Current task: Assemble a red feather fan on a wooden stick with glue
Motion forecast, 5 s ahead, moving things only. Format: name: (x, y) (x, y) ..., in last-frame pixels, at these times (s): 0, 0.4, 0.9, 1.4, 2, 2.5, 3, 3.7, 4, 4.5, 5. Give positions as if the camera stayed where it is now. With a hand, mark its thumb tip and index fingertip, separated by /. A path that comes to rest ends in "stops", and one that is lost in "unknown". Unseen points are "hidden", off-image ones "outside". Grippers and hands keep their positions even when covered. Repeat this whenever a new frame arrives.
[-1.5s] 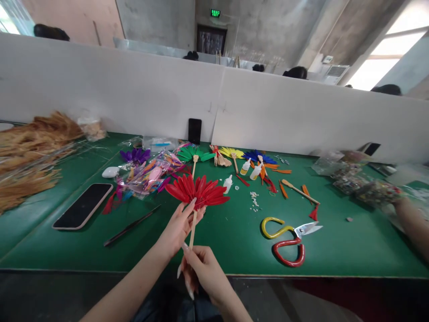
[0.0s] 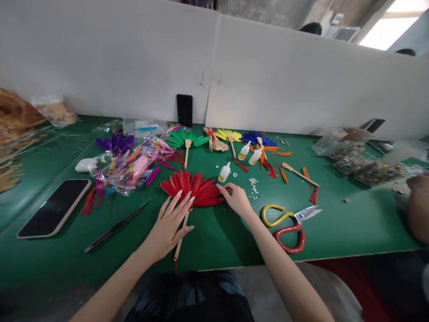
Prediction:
left hand: (192, 226)/(195, 200) (192, 225)/(195, 200) (188, 217)/(189, 193) (198, 188)/(201, 177) (194, 188)/(202, 184) (185, 222)/(191, 203) (187, 225)/(193, 204) (186, 225)/(191, 202) unknown
right hand: (218, 186)/(221, 194) (219, 183)/(220, 191) (215, 180)/(217, 189) (208, 173)/(211, 181) (226, 190)/(227, 185) (219, 186)/(218, 188) (218, 186)/(220, 184) (218, 186)/(219, 184) (217, 186)/(218, 184) (217, 186)/(217, 184) (221, 188)/(222, 185)

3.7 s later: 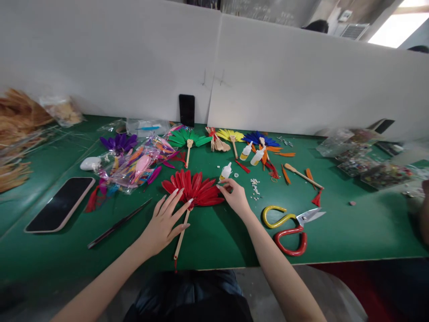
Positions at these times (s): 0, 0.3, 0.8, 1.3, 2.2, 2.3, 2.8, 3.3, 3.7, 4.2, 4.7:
right hand: (219, 186)/(220, 184) (218, 186)/(219, 184) (218, 186)/(219, 184) (222, 188)/(223, 185) (220, 198)/(219, 186) (219, 198)/(219, 186) (225, 186)/(226, 185) (210, 202)/(211, 205) (215, 201)/(214, 207) (223, 183)/(222, 185) (218, 185)/(217, 187)

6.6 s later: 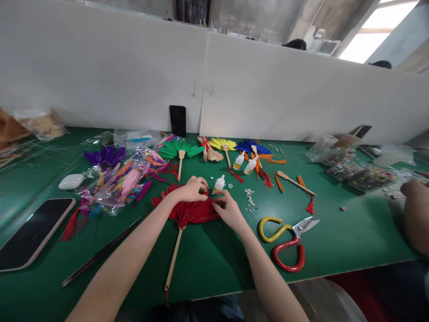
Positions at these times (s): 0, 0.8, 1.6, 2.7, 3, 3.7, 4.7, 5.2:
left hand: (206, 198)/(205, 199) (205, 196)/(205, 196) (205, 195)/(203, 196) (206, 196)/(206, 197) (206, 194)/(206, 196) (196, 194)/(202, 185) (196, 230)/(198, 205) unknown
right hand: (214, 204)/(214, 195) (214, 200)/(212, 197) (213, 198)/(208, 199) (212, 197)/(208, 198) (212, 196)/(208, 198) (205, 194)/(203, 194) stops

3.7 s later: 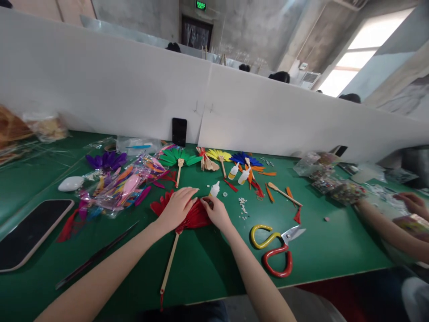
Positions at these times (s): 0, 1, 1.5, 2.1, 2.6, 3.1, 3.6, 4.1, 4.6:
left hand: (194, 199)/(200, 191) (193, 234)/(196, 210) unknown

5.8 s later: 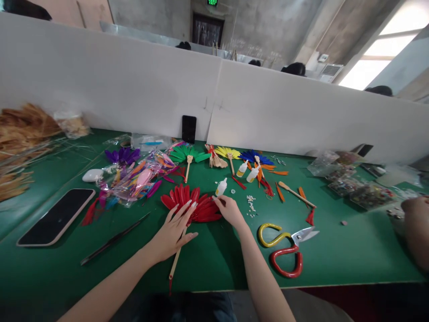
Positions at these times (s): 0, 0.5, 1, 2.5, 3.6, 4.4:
right hand: (215, 199)/(214, 204) (215, 198)/(213, 202) (214, 196)/(214, 201) (204, 192)/(205, 193) (194, 188)/(195, 189) (191, 189)/(192, 192)

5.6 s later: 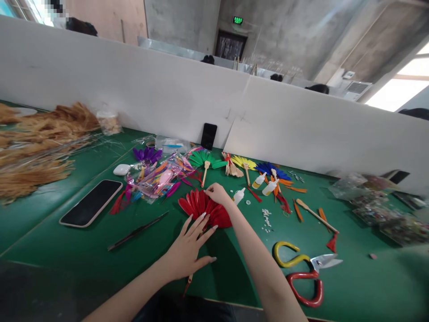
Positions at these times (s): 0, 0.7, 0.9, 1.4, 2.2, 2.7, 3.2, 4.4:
right hand: (205, 192)/(205, 196) (207, 192)/(207, 196) (206, 192)/(206, 197) (209, 186)/(207, 191) (213, 196)/(210, 197) (212, 193)/(210, 195) (210, 192)/(209, 195) (224, 229)/(223, 230)

